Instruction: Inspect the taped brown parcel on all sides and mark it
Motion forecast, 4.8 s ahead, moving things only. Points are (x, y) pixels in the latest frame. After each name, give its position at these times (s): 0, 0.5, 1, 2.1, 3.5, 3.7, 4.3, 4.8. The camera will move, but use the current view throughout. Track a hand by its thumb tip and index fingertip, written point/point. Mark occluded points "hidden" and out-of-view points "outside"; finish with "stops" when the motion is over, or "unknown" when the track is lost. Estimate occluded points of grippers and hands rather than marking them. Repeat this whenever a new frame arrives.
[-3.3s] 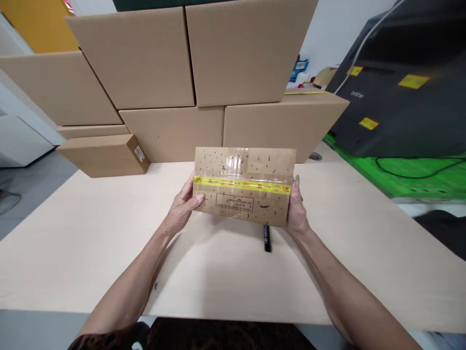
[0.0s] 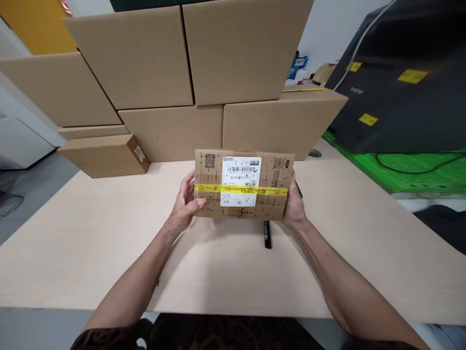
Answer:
brown parcel with yellow tape: (244, 186) (246, 185) (238, 188) (244, 184) (230, 191) (232, 182) (238, 174) (240, 176)
left hand: (204, 200)/(199, 173) (208, 199)/(212, 175) (205, 188)/(210, 180) (207, 193)/(206, 171) (183, 174)/(199, 178) (189, 180)/(198, 179) (193, 189)/(197, 178) (193, 185)/(203, 174)
right hand: (291, 171)/(261, 166) (289, 174)/(272, 160) (276, 174)/(258, 165) (264, 185)/(256, 170) unknown

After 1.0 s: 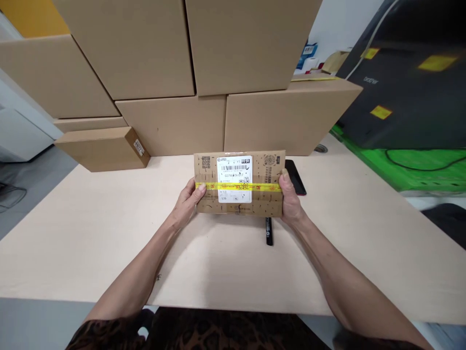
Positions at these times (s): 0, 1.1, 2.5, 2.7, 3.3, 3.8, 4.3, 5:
brown parcel with yellow tape: (240, 184) (246, 180) (231, 187) (233, 178) (240, 169) (242, 172) (243, 187) (234, 186)
left hand: (205, 184)/(211, 175) (208, 189)/(207, 166) (183, 169)/(200, 173) (189, 175)/(198, 174) (193, 185)/(198, 173) (193, 180)/(204, 168) (207, 188)/(204, 163) (228, 218)/(223, 179)
right hand: (280, 170)/(261, 160) (267, 181)/(259, 165) unknown

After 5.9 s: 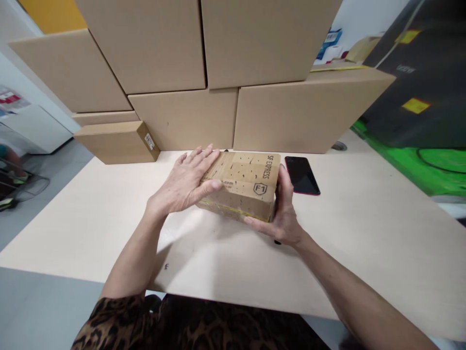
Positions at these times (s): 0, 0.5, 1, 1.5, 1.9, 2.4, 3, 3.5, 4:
brown parcel with yellow tape: (237, 183) (244, 188) (237, 178) (250, 192) (246, 185) (242, 185) (222, 184) (240, 189) (241, 194)
left hand: (223, 182)/(219, 153) (203, 179)/(209, 156) (195, 161)/(214, 165) (184, 175)/(200, 148) (207, 179)/(200, 153) (213, 181)/(213, 159) (265, 220)/(285, 212) (223, 195)/(212, 163) (204, 171)/(198, 154)
right hand: (242, 220)/(279, 165) (264, 195)/(272, 167) (281, 190)/(279, 161) unknown

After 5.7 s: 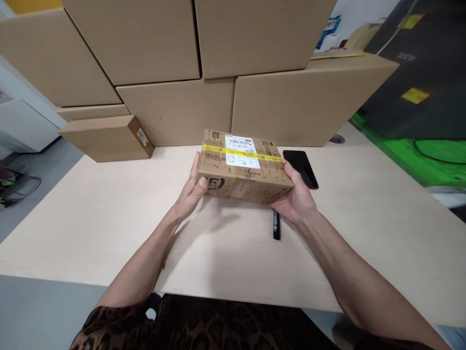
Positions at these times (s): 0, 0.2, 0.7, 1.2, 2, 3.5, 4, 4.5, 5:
brown parcel with yellow tape: (244, 166) (241, 164) (244, 164) (231, 160) (241, 157) (246, 169) (249, 179) (236, 155) (253, 161)
left hand: (205, 175)/(204, 152) (203, 172)/(203, 152) (222, 188)/(205, 150) (191, 165)/(195, 156) (204, 171)/(204, 163) (223, 209)/(202, 161) unknown
right hand: (281, 161)/(264, 161) (276, 169)/(261, 163) (286, 162)/(264, 162) (284, 169)/(277, 156) (278, 179)/(269, 159) (300, 179)/(275, 166) (301, 175)/(273, 162) (279, 188)/(260, 163) (257, 204)/(280, 155)

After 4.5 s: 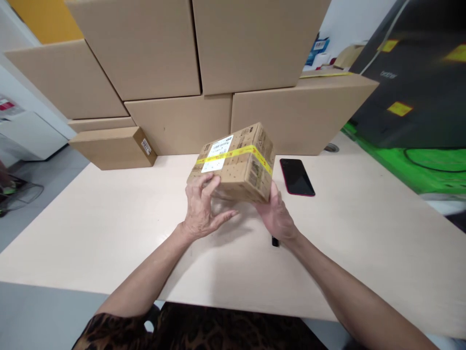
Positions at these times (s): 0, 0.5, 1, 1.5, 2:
brown parcel with yellow tape: (234, 163) (251, 169) (245, 173) (253, 160) (244, 143)
left hand: (235, 213)/(218, 179) (226, 207)/(227, 198) (233, 215)/(233, 206) (238, 215)/(249, 210) (232, 199)/(232, 183)
right hand: (275, 195)/(258, 171) (254, 211)/(275, 163) (255, 223)/(279, 174) (239, 220)/(292, 176) (254, 189)/(278, 168)

